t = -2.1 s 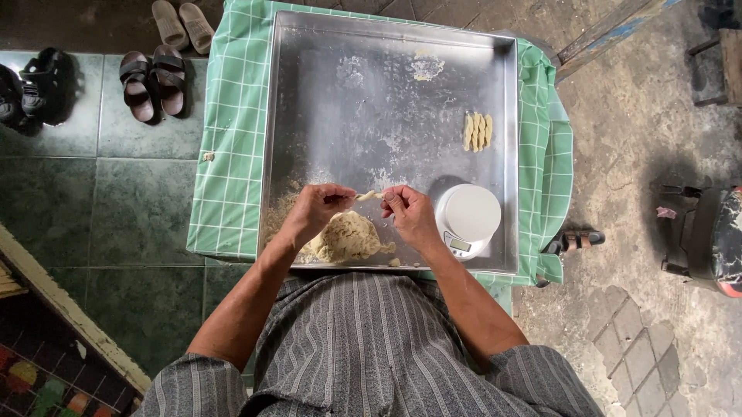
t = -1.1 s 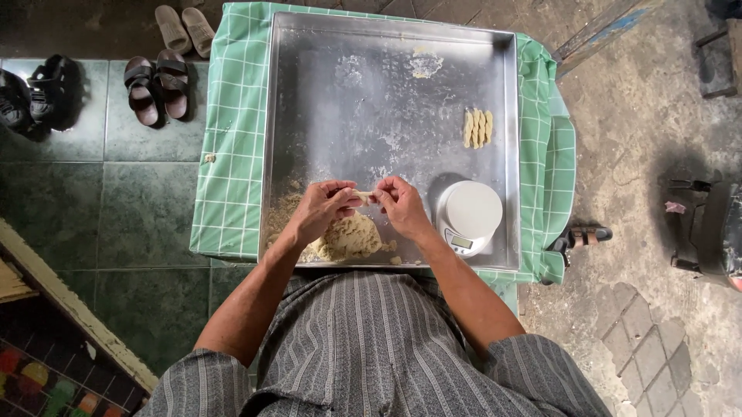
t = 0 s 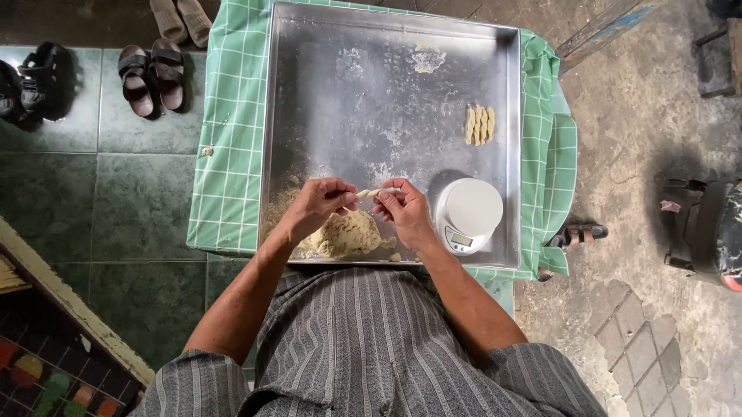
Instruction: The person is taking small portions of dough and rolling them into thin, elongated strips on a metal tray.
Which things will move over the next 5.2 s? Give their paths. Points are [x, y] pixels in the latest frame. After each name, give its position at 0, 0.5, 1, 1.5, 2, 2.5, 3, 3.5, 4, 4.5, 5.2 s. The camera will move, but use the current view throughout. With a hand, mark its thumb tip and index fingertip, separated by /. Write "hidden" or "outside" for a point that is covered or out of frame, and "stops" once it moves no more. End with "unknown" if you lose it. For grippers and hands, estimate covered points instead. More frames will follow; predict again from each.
twisted dough strip: [369, 193] [363, 196] [371, 198] [368, 199] [369, 194] [370, 181] [372, 178] [385, 163] [458, 133] [459, 125] [461, 124]
left hand: [351, 198]/[353, 193] [350, 201]/[352, 192] [353, 205]/[356, 199] [350, 201]/[354, 197] [355, 193]/[357, 189] [353, 180]/[357, 180] [354, 183]/[356, 179] [364, 154]/[366, 156] [452, 116]/[449, 119] [451, 111]/[457, 111] [452, 139]/[462, 110]
right hand: [381, 191]/[381, 186] [375, 201]/[374, 198] [391, 189]/[386, 191] [386, 192]/[383, 195] [379, 197]/[381, 191] [386, 182]/[387, 184] [389, 184]/[389, 181] [403, 175]/[402, 177] [467, 153]/[469, 150] [459, 157]/[458, 152] [451, 160]/[458, 144]

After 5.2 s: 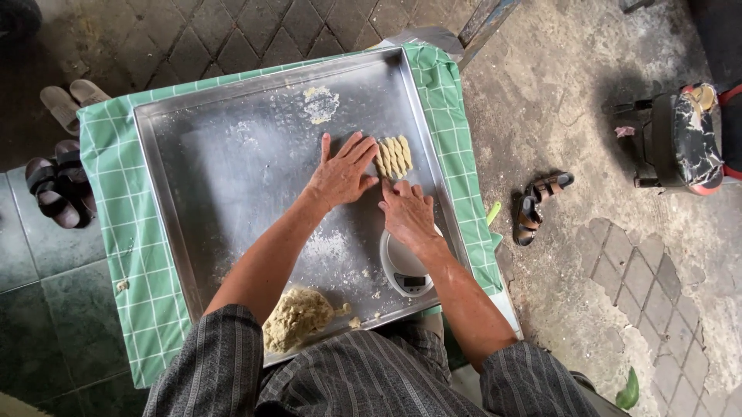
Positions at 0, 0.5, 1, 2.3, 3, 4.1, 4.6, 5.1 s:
left hand: [376, 180]/[377, 148] [380, 184]/[375, 147] [382, 183]/[375, 136] [381, 182]/[371, 141] [381, 182]/[374, 141] [324, 267]/[327, 260] [308, 308]/[310, 282] [320, 323]/[307, 285]
right hand: [381, 204]/[384, 183] [394, 201]/[390, 181] [406, 207]/[395, 199] [407, 197]/[385, 181] [420, 203]/[412, 195] [386, 267]/[381, 262] [328, 302]/[323, 299] [310, 306]/[312, 295]

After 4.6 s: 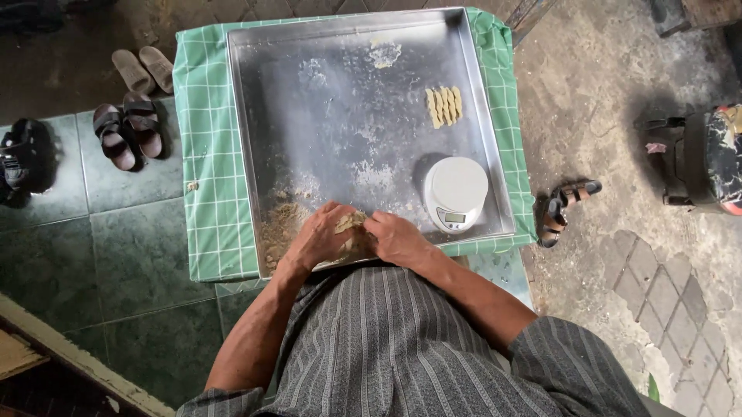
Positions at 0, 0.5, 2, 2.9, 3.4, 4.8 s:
small dough ball: hidden hidden [389, 203] [384, 211] [452, 189] [454, 187]
left hand: [353, 236]/[357, 214] [364, 249]/[355, 214] [393, 204]/[393, 197] [383, 220]/[385, 210] [381, 207]/[380, 196] [332, 187]/[338, 183]
right hand: [371, 236]/[366, 233] [355, 235]/[357, 227] [390, 205]/[388, 198] [386, 212]/[387, 212] [464, 188]/[458, 189] [504, 176]/[500, 175]

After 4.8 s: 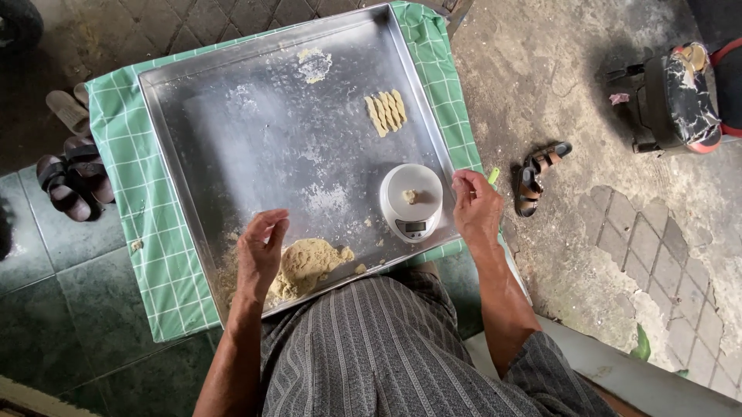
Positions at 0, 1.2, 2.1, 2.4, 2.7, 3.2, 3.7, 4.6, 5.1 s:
small dough ball: [409, 196] [336, 222] [419, 187] [422, 187] [379, 207] [338, 210] [335, 228] [321, 237] [308, 226]
left hand: [283, 220]/[289, 214] [339, 218]/[341, 218] [290, 212]/[298, 201] [280, 214]/[291, 205] [343, 225]/[346, 214] [338, 216]/[338, 203] [320, 224]/[343, 245] [309, 226]/[326, 248] [306, 225]/[305, 234]
right hand: [458, 177]/[454, 176] [364, 250]/[361, 245] [455, 178]/[455, 169] [427, 185]/[433, 177] [382, 211]/[381, 206] [340, 222]/[343, 211] [342, 226]/[339, 218] [314, 236]/[317, 228] [314, 238]/[311, 232]

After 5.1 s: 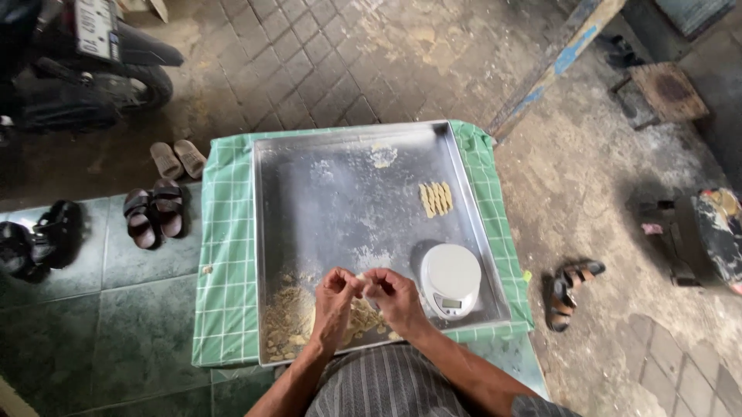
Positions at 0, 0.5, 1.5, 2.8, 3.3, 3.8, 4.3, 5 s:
left hand: [360, 278]/[356, 287] [349, 278]/[365, 300] [354, 278]/[367, 282] [353, 287]/[357, 278] [347, 283]/[353, 310] [358, 279]/[358, 280] [356, 277]/[368, 270] [352, 279]/[364, 285]
right hand: [366, 289]/[360, 287] [362, 287]/[360, 285] [368, 269]/[370, 264] [355, 293]/[355, 289] [358, 292]/[357, 285] [357, 282]/[353, 281] [361, 280]/[358, 274] [362, 284]/[360, 272]

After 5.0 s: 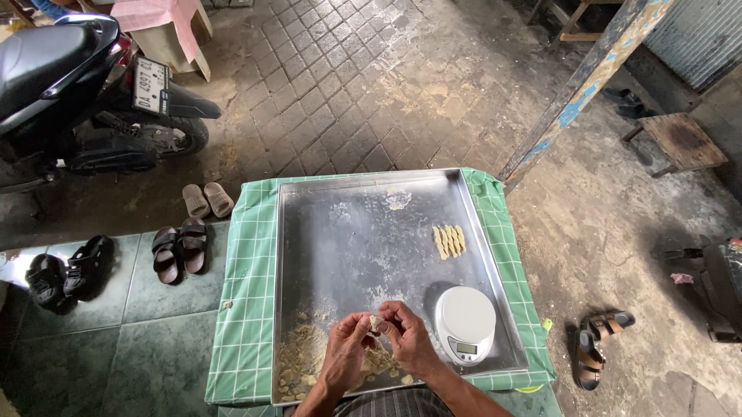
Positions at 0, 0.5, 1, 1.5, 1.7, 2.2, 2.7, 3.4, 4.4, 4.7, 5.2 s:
small dough ball: [376, 322] [378, 312] [369, 314] [395, 308] [393, 298] [401, 305] [386, 310] [377, 329] [376, 307] [379, 319] [379, 315]
left hand: [368, 318]/[381, 324] [369, 316]/[379, 326] [363, 314]/[372, 329] [377, 341]/[393, 355] [411, 404]/[433, 364] [413, 356]/[429, 337] [384, 321]/[391, 316] [367, 315]/[379, 344] [375, 311]/[376, 320] [369, 315]/[377, 329] [368, 314]/[375, 322]
right hand: [379, 323]/[376, 311] [378, 312]/[381, 310] [371, 321]/[376, 323] [396, 306]/[389, 305] [400, 299]/[395, 288] [402, 303]/[396, 303] [387, 306]/[384, 314] [379, 325]/[378, 322] [386, 314]/[375, 305] [374, 327]/[376, 324] [377, 325]/[380, 311]

